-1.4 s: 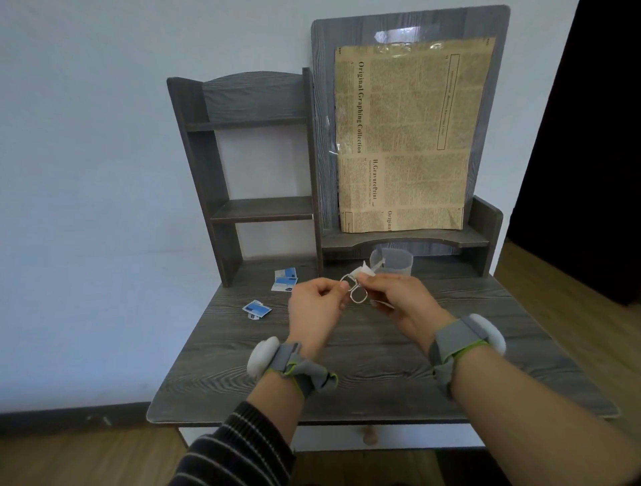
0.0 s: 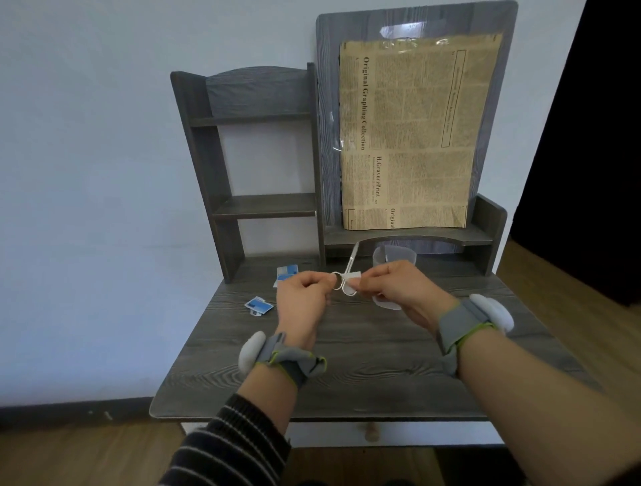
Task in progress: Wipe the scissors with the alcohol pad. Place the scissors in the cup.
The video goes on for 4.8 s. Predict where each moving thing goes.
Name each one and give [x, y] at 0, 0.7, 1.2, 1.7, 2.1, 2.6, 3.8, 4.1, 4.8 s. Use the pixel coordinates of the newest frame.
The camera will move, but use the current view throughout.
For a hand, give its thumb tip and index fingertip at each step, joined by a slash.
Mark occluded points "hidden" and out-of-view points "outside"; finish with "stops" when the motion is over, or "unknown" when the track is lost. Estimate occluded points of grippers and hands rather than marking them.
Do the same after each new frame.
small silver scissors: [348, 272] [346, 273] [339, 278] [313, 274] [254, 288] [237, 297] [387, 240] [391, 252] [391, 263]
white alcohol pad: [353, 278] [363, 293] [348, 291] [330, 303] [293, 299] [258, 313] hidden hidden hidden
left hand: [332, 276]/[337, 278] [327, 287]/[329, 291] [328, 288]/[331, 289] [305, 287]/[308, 288] [242, 295]/[247, 295] [225, 305]/[229, 305] [380, 213]/[386, 216] [395, 226]/[402, 231] [394, 243]/[397, 244]
right hand: [348, 282]/[350, 284] [356, 294]/[360, 297] [342, 294]/[346, 300] [324, 308]/[330, 315] [294, 304]/[296, 295] [263, 302]/[261, 295] [444, 238]/[435, 234] [450, 248]/[442, 245] [450, 258]/[442, 253]

